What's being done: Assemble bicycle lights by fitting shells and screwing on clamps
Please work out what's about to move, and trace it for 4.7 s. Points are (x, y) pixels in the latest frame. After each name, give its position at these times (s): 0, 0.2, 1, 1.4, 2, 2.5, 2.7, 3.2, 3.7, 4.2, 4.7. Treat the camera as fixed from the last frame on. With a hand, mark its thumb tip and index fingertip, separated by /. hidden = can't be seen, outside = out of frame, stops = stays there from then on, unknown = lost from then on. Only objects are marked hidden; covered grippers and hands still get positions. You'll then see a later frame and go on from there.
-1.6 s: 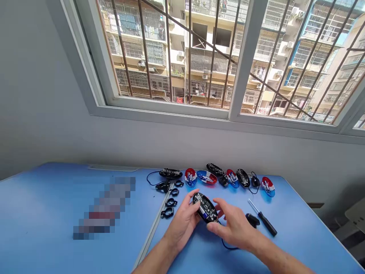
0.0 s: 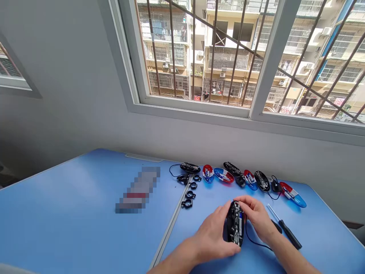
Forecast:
black oval bike light base with wired switch: (236, 224) (235, 225) (233, 227) (229, 219) (227, 218) (227, 219) (228, 219) (227, 217) (229, 220) stops
blue and silver battery: (241, 224) (241, 224) (237, 225) (232, 219) (231, 216) (231, 215) (230, 215) (231, 215) stops
left hand: (236, 252)/(239, 209) (237, 255)/(238, 203) (232, 255)/(233, 202) (230, 238)/(228, 196) (227, 236)/(224, 196) (226, 239)/(225, 196) (230, 241)/(226, 196) (228, 239)/(225, 196) (230, 241)/(228, 197) (232, 242)/(232, 198) (233, 244)/(233, 200)
right hand: (236, 202)/(234, 203) (235, 202)/(234, 203) (231, 202)/(230, 207) (238, 201)/(232, 198) (238, 213)/(229, 206) (238, 213)/(228, 205) (238, 212)/(227, 205) (238, 211)/(227, 206) (238, 208)/(229, 208) stops

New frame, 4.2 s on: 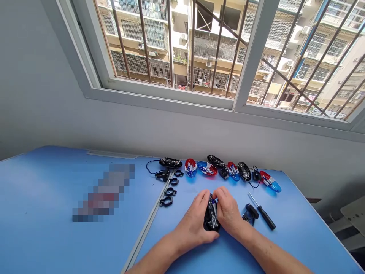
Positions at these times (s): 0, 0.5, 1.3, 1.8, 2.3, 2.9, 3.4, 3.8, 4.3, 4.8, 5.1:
blue and silver battery: (215, 209) (215, 208) (216, 209) (216, 209) (217, 209) (218, 206) (220, 212) (220, 204) (235, 182) (274, 179) (271, 180)
left hand: (213, 235)/(214, 191) (214, 237)/(215, 193) (215, 237)/(218, 194) (216, 238)/(220, 197) (214, 236)/(217, 194) (210, 235)/(210, 192) (209, 232)/(209, 191) (204, 223)/(207, 190) unknown
right hand: (219, 201)/(213, 202) (219, 202)/(214, 203) (219, 203)/(215, 204) (219, 201)/(215, 204) (222, 202)/(216, 203) (221, 205)/(220, 203) (223, 215)/(218, 215) (222, 210)/(219, 208) (237, 185)/(234, 182) (274, 179)/(271, 179) (272, 181)/(270, 182)

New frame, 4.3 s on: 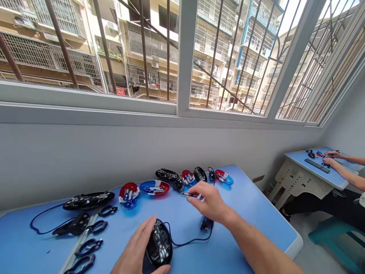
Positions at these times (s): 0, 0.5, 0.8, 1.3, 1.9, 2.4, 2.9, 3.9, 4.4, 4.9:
black oval bike light base with wired switch: (160, 244) (160, 243) (160, 243) (160, 243) (161, 243) (163, 246) (162, 246) (163, 239) (158, 239) (161, 234)
blue and silver battery: (189, 195) (228, 176) (227, 178) (226, 178) hidden hidden hidden hidden hidden hidden
right hand: (191, 197)/(188, 196) (228, 176)/(226, 176) (227, 178)/(226, 179) (225, 178)/(226, 176) (227, 178)/(226, 180) (220, 176)/(218, 173) (165, 271)/(162, 231) (180, 241)/(169, 222) (172, 244)/(165, 226) (175, 234)/(172, 220)

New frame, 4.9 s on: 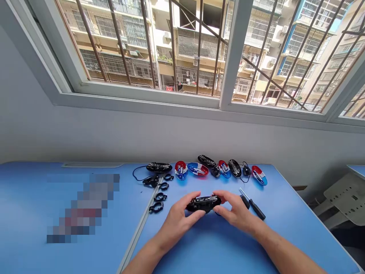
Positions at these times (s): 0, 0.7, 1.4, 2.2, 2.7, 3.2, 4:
black oval bike light base with wired switch: (204, 203) (202, 203) (204, 207) (197, 208) (201, 205) (202, 204) (204, 202)
left hand: (200, 209)/(201, 194) (199, 197)/(203, 201) (202, 211)/(203, 197) (195, 202)/(196, 200) unknown
right hand: (214, 207)/(211, 196) (216, 210)/(210, 192) (214, 209)/(209, 209) (210, 212)/(207, 202) (216, 200)/(215, 201) (211, 220)/(212, 209) (226, 245)/(224, 230)

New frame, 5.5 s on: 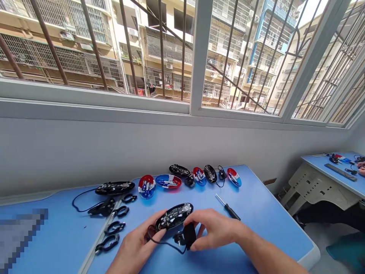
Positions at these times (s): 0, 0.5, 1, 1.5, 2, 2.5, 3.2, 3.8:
black oval bike light base with wired switch: (175, 217) (175, 218) (177, 221) (178, 225) (178, 225) (178, 225) (177, 222) (179, 215)
left hand: (164, 228)/(167, 212) (163, 233)/(172, 213) (165, 237)/(177, 217) (164, 237)/(173, 218) (166, 235)/(172, 224) (161, 243)/(171, 219) (160, 237)/(168, 218) (160, 236)/(164, 215)
right hand: (191, 255)/(179, 230) (197, 250)/(183, 234) (191, 231)/(183, 211) outside/(172, 232) (187, 271)/(177, 238) (185, 273)/(178, 241) outside/(175, 240) outside/(177, 235)

